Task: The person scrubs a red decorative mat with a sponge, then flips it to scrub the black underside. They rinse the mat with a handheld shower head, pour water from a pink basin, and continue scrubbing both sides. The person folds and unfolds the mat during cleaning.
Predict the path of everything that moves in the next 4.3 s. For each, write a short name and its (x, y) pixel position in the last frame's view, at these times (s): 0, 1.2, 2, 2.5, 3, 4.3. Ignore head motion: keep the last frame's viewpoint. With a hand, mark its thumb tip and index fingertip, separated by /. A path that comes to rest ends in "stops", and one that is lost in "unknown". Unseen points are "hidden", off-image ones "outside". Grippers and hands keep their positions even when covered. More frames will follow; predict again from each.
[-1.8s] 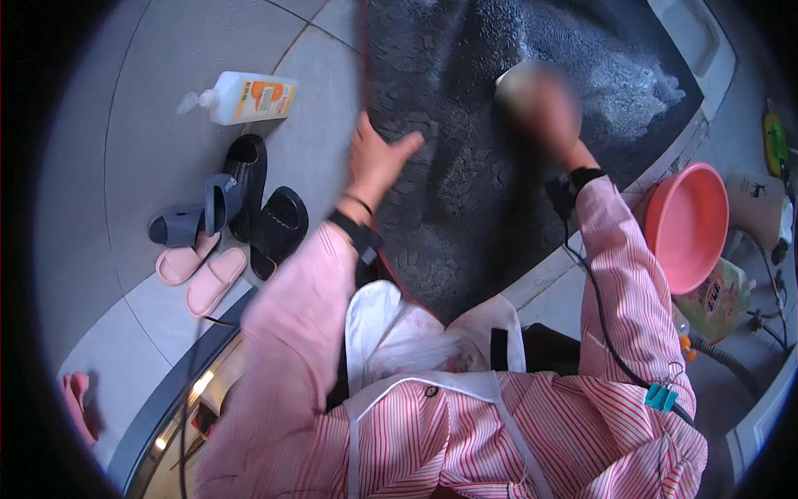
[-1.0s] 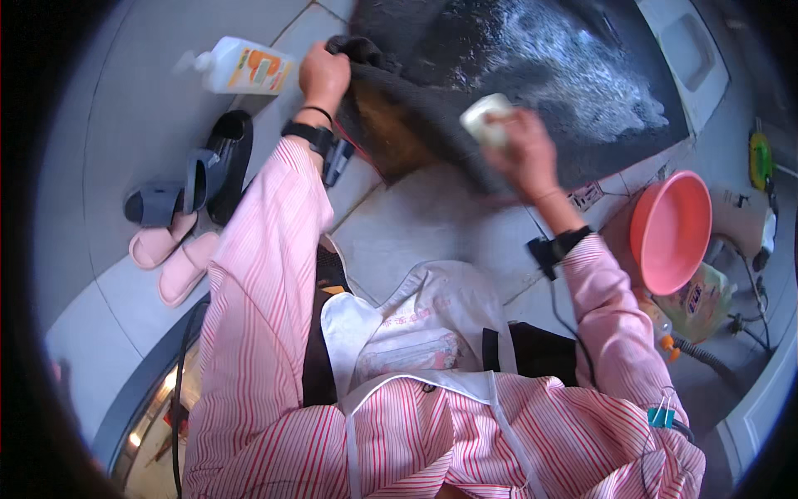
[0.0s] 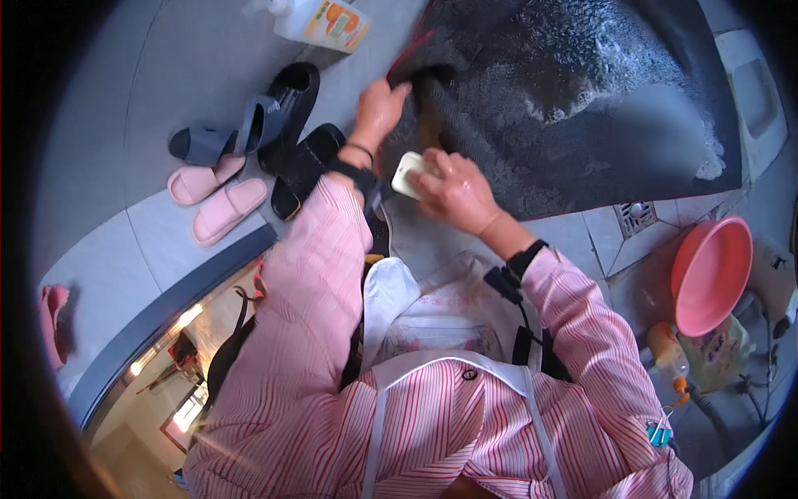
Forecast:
red mat with black underside: (561, 100) (581, 108) stops
cream scrub brush with red bristles: (416, 177) (647, 162) stops
left hand: (410, 85)/(389, 92) (431, 296)/(437, 286) (542, 200)/(531, 164) (524, 247)/(525, 244) (520, 242)/(510, 221) (665, 389)/(696, 363)
right hand: (429, 204)/(416, 179) (515, 219)/(536, 217) (566, 170)/(548, 155) (501, 175)/(489, 168) (540, 154)/(528, 157) (667, 409)/(672, 374)

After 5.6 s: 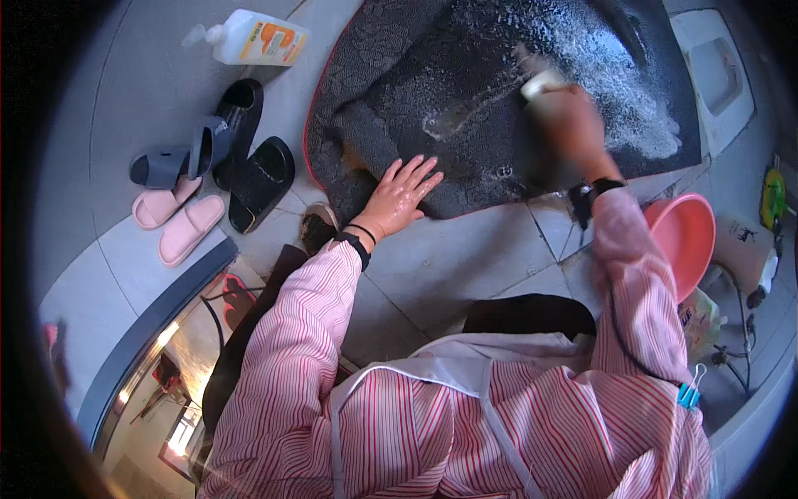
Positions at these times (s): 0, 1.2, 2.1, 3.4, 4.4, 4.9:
red mat with black underside: (499, 94) (512, 63) (579, 31) (516, 35) (549, 56) (553, 79)
cream scrub brush with red bristles: (545, 90) (580, 151) (629, 183) (540, 41) (600, 111) (515, 93)
left hand: (423, 213)/(445, 173) (357, 38)/(351, 28) (433, 34)/(421, 39) (397, 152)/(399, 156) (344, 115)/(345, 121) (456, 258)/(449, 259)
right hand: (551, 117)/(551, 96) (583, 156)/(576, 116) (623, 170)/(621, 153) (543, 65)/(544, 46) (592, 127)/(601, 108) (515, 122)/(516, 90)

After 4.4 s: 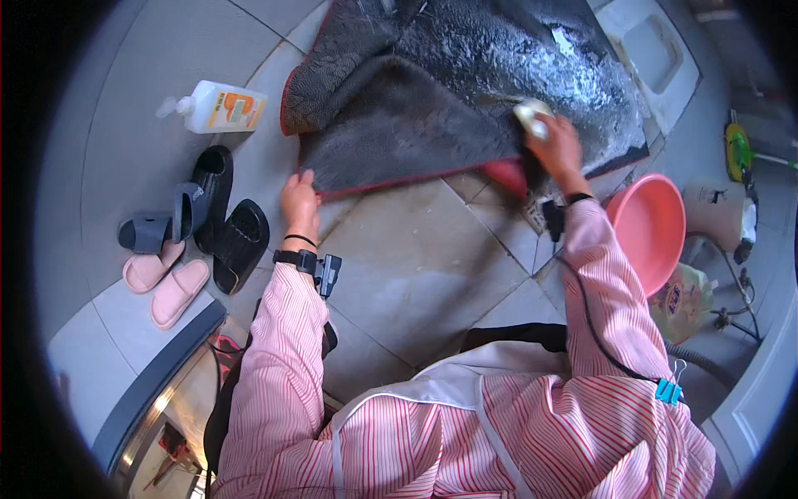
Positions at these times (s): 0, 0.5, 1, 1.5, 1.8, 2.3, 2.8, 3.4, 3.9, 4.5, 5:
red mat with black underside: (480, 81) (491, 102) (510, 139) (503, 128) (504, 110) (508, 127) (511, 116) (463, 129) (498, 142) (492, 144) (450, 134)
cream scrub brush with red bristles: (534, 121) (448, 124) (480, 54) (462, 35) (408, 174) (485, 106) (441, 113) (480, 58) (546, 58) (461, 86) (349, 128)
left hand: (303, 174)/(305, 179) (431, 292)/(425, 294) (441, 331)/(435, 327) (429, 331)/(429, 330) (431, 333)/(429, 330) (425, 155)/(415, 156) (391, 114)/(387, 111) (356, 242)/(357, 243) (397, 303)/(385, 294) (379, 128)/(372, 126) (332, 190)/(324, 187)
right hand: (533, 138)/(538, 118) (454, 152)/(450, 122) (481, 79)/(476, 62) (451, 61)/(452, 46) (427, 168)/(416, 158) (477, 120)/(484, 99) (433, 141)/(437, 111) (467, 78)/(468, 60) (532, 72)/(540, 57) (453, 101)/(463, 80) (366, 139)/(350, 128)

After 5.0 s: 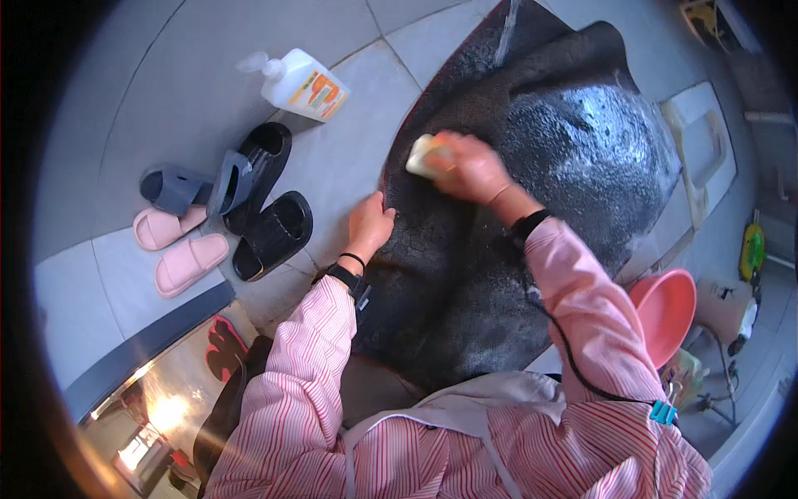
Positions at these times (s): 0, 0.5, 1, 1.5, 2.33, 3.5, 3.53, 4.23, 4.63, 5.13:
red mat with black underside: (511, 187) (508, 199) (505, 198) (513, 205) (485, 194) stops
cream scrub brush with red bristles: (428, 156) (448, 155) (484, 141) (576, 165) (485, 203) (413, 122) (430, 101) (506, 42) (529, 105) (552, 163)
left hand: (387, 210)/(378, 204) (399, 196)/(389, 194) (402, 187)/(389, 185) (395, 197)/(385, 193) (408, 218)/(397, 160) (422, 217)/(430, 191) (422, 216)/(431, 190) (429, 202)/(440, 177) (412, 200)/(433, 175) (408, 197)/(428, 161)
right hand: (440, 171)/(429, 157) (464, 171)/(453, 154) (505, 152)/(502, 139) (568, 181)/(572, 165) (495, 226)/(492, 207) (436, 133)/(435, 113) (443, 121)/(443, 102) (504, 54)/(509, 37) (531, 125)/(536, 106) (548, 184)/(556, 166)

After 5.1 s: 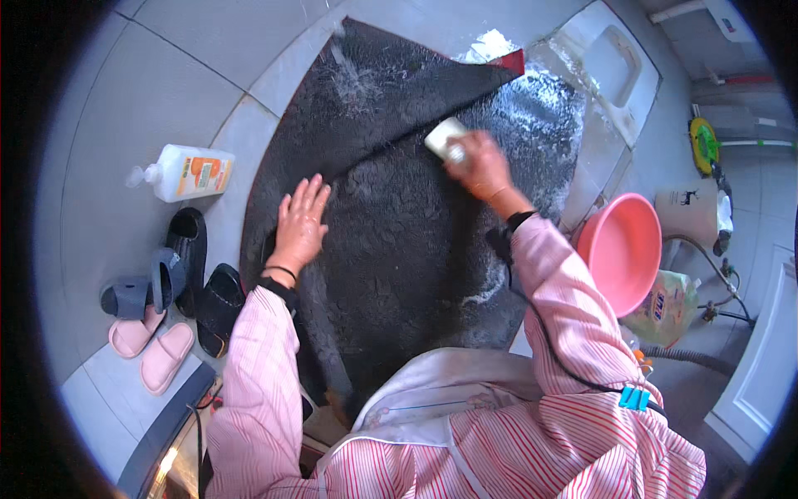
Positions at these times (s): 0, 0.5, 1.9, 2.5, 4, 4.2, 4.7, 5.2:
red mat with black underside: (405, 200) (405, 200) (405, 200) (405, 200) (405, 200) (405, 200) (405, 200) (372, 242)
cream scrub brush with red bristles: (450, 141) (442, 216) (523, 131) (531, 135) (519, 215) (390, 331) (479, 271) (442, 335)
left hand: (324, 227)/(327, 187) (366, 184)/(354, 141) (417, 232)/(405, 170) (418, 220)/(405, 156) (334, 322)/(331, 271) (335, 325)/(332, 273) (313, 293)/(316, 274) (286, 284)/(292, 305)
right hand: (454, 164)/(454, 142) (442, 238)/(438, 216) (519, 160)/(521, 144) (529, 132)/(540, 116) (494, 231)/(518, 204) (405, 337)/(405, 291) (466, 267)/(496, 244) (436, 322)/(446, 321)

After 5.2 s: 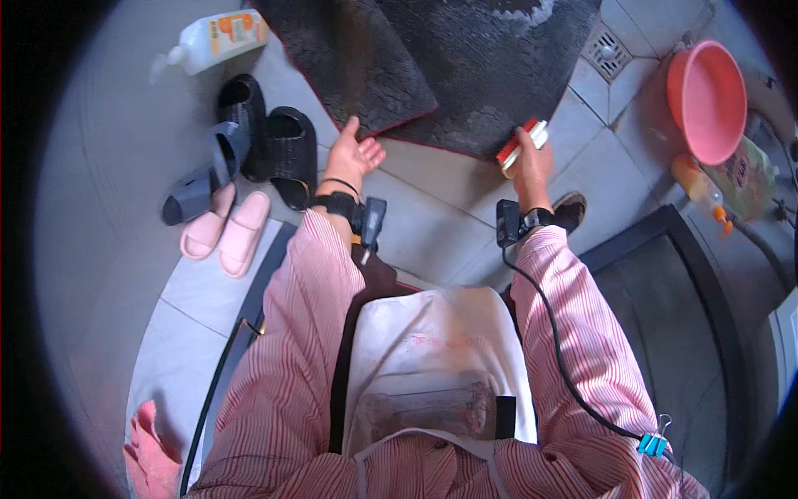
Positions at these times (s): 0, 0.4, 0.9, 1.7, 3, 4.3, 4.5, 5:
red mat with black underside: (436, 56) (446, 47) hidden hidden hidden outside outside hidden
cream scrub brush with red bristles: (522, 146) (515, 154) (674, 112) hidden hidden (510, 203) (502, 218) (649, 345)
left hand: (354, 115)/(364, 135) (377, 108)/(379, 123) (217, 7)/(231, 56) unknown
right hand: (515, 131)/(526, 132) (511, 138)/(513, 138) (683, 82)/(666, 83) unknown

